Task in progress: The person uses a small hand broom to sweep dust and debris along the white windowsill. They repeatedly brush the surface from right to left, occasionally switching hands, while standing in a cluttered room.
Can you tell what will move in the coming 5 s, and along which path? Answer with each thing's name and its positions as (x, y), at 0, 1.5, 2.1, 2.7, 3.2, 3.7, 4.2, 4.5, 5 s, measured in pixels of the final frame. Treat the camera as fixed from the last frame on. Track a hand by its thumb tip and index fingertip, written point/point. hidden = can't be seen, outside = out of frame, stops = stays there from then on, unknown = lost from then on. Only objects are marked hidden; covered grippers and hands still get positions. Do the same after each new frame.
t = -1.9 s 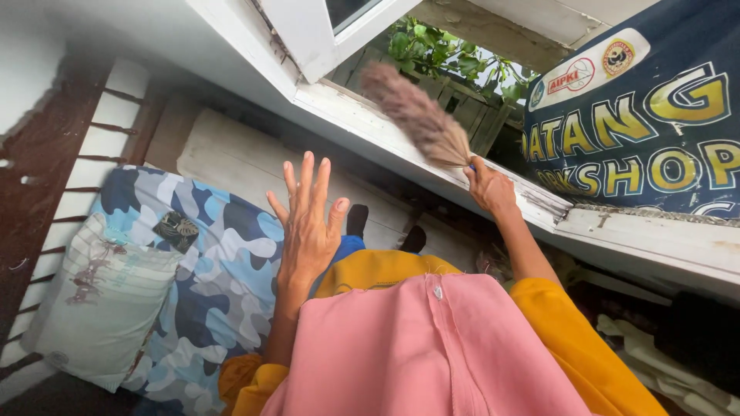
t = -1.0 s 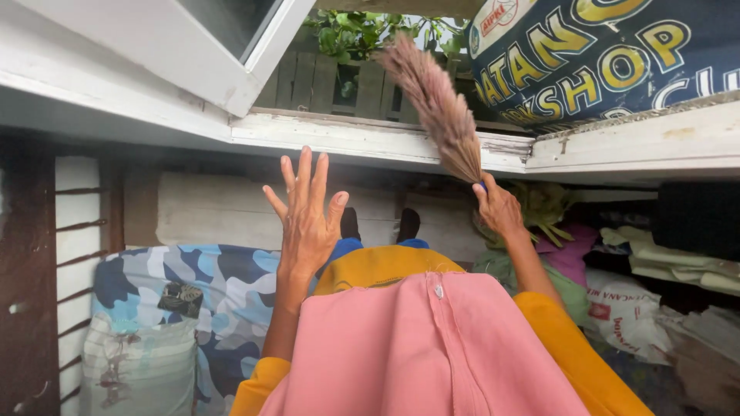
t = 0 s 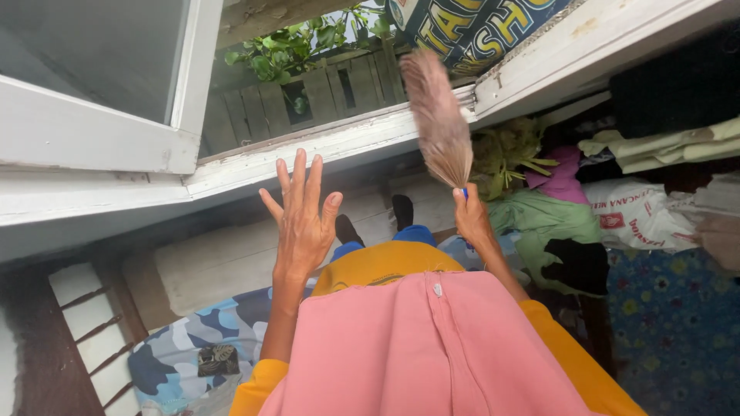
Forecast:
small pinkish-brown hand broom with blue handle: (442, 127) (446, 135) (446, 146) (413, 107) (388, 111) (332, 104) (312, 126) (287, 135) (267, 132)
left hand: (339, 195)/(322, 157) (327, 194)/(314, 156) (330, 195)/(317, 157) (324, 197)/(303, 162) (307, 211)/(280, 181) (287, 232)/(254, 209) (268, 252)/(234, 232) (263, 252)/(229, 234) (261, 252)/(228, 231)
right hand: (460, 191)/(461, 191) (451, 200)/(451, 200) (440, 206)/(441, 208) (477, 154)/(476, 139) (451, 143)/(449, 132) (408, 128)/(404, 116) (380, 124)/(380, 115) (360, 131)/(359, 121) (338, 132)/(336, 122)

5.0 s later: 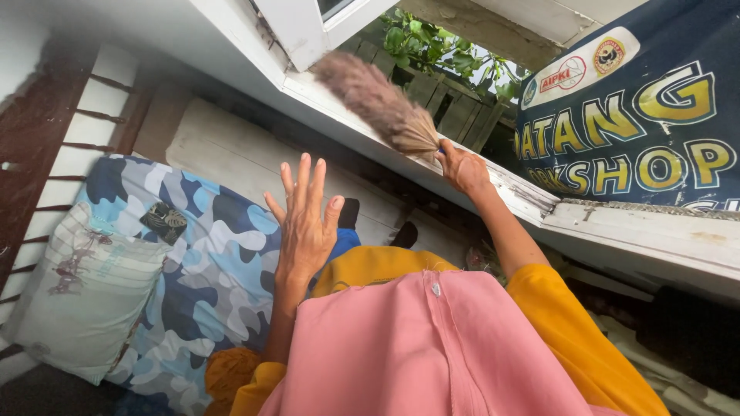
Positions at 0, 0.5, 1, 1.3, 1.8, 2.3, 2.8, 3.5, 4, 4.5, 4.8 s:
small pinkish-brown hand broom with blue handle: (384, 109) (388, 99) (426, 153) (475, 177) (497, 198) (512, 229) (492, 208) (457, 168) (451, 149) (453, 126) (417, 118)
left hand: (338, 200)/(323, 163) (339, 195)/(323, 159) (360, 191)/(350, 154) (389, 189)/(383, 152) (431, 200)/(437, 162) (429, 204)/(439, 168) (425, 202)/(434, 168) (416, 190)/(420, 153) (407, 179)/(406, 141) (375, 185)/(362, 147) (360, 186)/(343, 150)
right hand: (437, 154)/(439, 146) (436, 159)/(438, 150) (476, 203)/(478, 195) (496, 234)/(499, 230) (469, 257)/(460, 255) (465, 257)/(451, 249) (456, 256)/(444, 254) (444, 237)/(440, 239) (487, 212)/(492, 208) (480, 178)/(486, 174) (463, 166)/(469, 162)

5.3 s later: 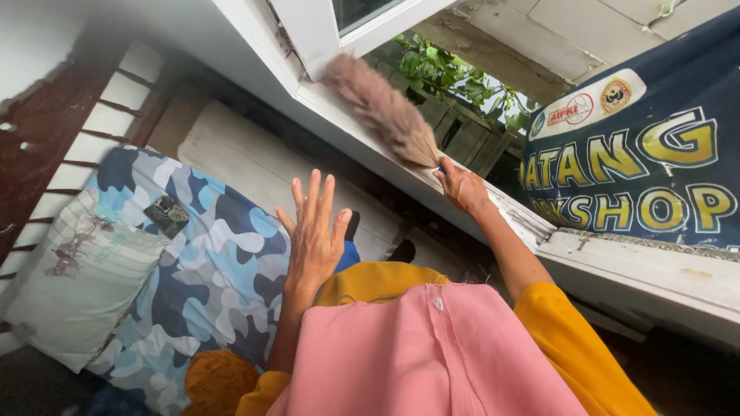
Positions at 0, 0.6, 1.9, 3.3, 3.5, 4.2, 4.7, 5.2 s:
small pinkish-brown hand broom with blue handle: (390, 114) (401, 114) (458, 179) (501, 193) (521, 161) (541, 136) (541, 224) (515, 178)
left hand: (347, 212)/(331, 179) (343, 206)/(328, 174) (419, 238)/(411, 213) (435, 183)/(419, 177) (451, 176)/(435, 173) (477, 169)/(466, 175) (458, 245)/(443, 249) (454, 191)/(433, 192)
right hand: (436, 173)/(440, 164) (433, 162)/(439, 158) (415, 222)/(410, 217) (624, 274)/(676, 273) (624, 286)/(675, 283) (655, 306)/(710, 309) (682, 339)/(738, 348) (638, 307)/(685, 306)

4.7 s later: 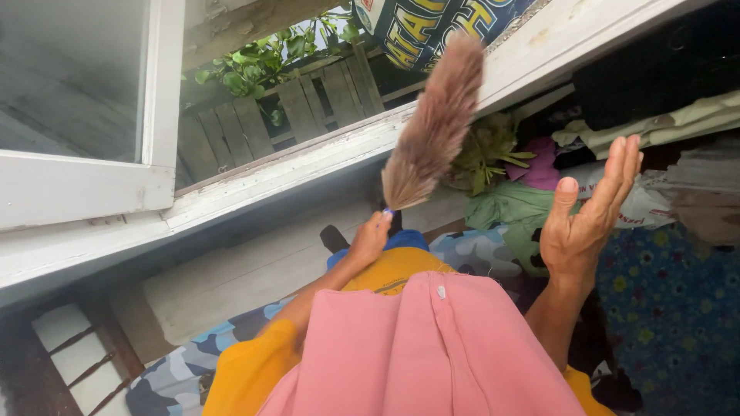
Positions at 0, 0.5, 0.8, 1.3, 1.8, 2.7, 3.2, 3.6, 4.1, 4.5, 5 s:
small pinkish-brown hand broom with blue handle: (430, 132) (372, 122) (380, 133) (232, 171) outside (144, 75) (147, 20) outside outside (63, 299) (22, 288)
left hand: (389, 217)/(385, 228) (340, 185)/(332, 197) (335, 191)/(326, 203) (227, 238)/(228, 248) outside (129, 138)/(112, 154) (142, 81)/(128, 93) (13, 151)/(11, 169) outside (168, 363)/(174, 368) (93, 368)/(97, 376)
right hand: (571, 182)/(620, 144) (521, 181)/(555, 140) (499, 186)/(529, 143) (406, 180)/(419, 132) (342, 189)/(338, 139) (402, 179)/(415, 133) (413, 177)/(429, 133) (385, 175)/(391, 128) (346, 207)/(335, 163) (310, 238)/(296, 194) (303, 248)/(283, 207)

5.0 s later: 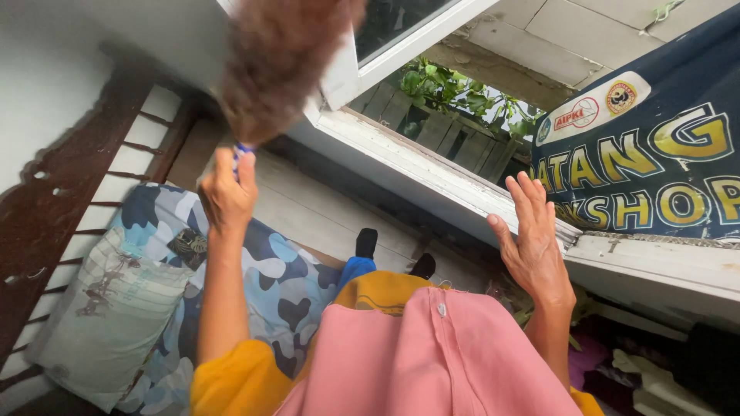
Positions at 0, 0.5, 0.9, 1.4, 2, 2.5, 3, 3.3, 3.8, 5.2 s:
small pinkish-brown hand broom with blue handle: (277, 64) (361, 108) (355, 144) (390, 195) (450, 182) (454, 133) (528, 220) (551, 215) (677, 253) (480, 156)
left hand: (248, 154)/(236, 161) (294, 157)/(275, 162) (319, 201)/(305, 205) (331, 239)/(321, 248) (384, 209)/(368, 211) (400, 177)/(385, 180) (464, 206)/(448, 199) (483, 212)/(465, 205) (552, 249)/(532, 246) (420, 170)/(399, 170)
right hand: (488, 217)/(505, 179) (509, 233)/(529, 199) (507, 230)/(528, 195) (518, 225)/(537, 187) (593, 258)/(622, 229) (642, 306)/(682, 285) (639, 335)/(680, 322) (635, 340)/(676, 329) (655, 339)/(696, 326) (638, 313)/(675, 293)

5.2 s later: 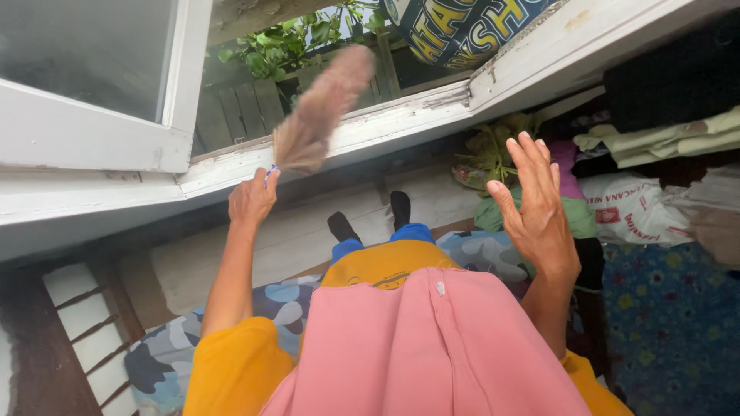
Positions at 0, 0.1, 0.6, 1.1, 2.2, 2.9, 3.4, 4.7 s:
small pinkish-brown hand broom with blue handle: (318, 116) (322, 98) (386, 120) (367, 84) (226, 201) (206, 219) (261, 182) (166, 73)
left hand: (278, 173)/(266, 184) (283, 173)/(269, 180) (325, 152)/(310, 155) (327, 150)/(313, 155) (278, 268)/(283, 276) (266, 267)/(291, 269) (270, 254)/(281, 268) (166, 153)/(159, 168)
right hand: (492, 184)/(509, 143) (486, 182)/(501, 138) (495, 181)/(513, 139) (488, 179)/(505, 135) (367, 174)/(351, 129) (358, 173)/(342, 131) (357, 171)/(341, 129) (374, 147)/(375, 106)

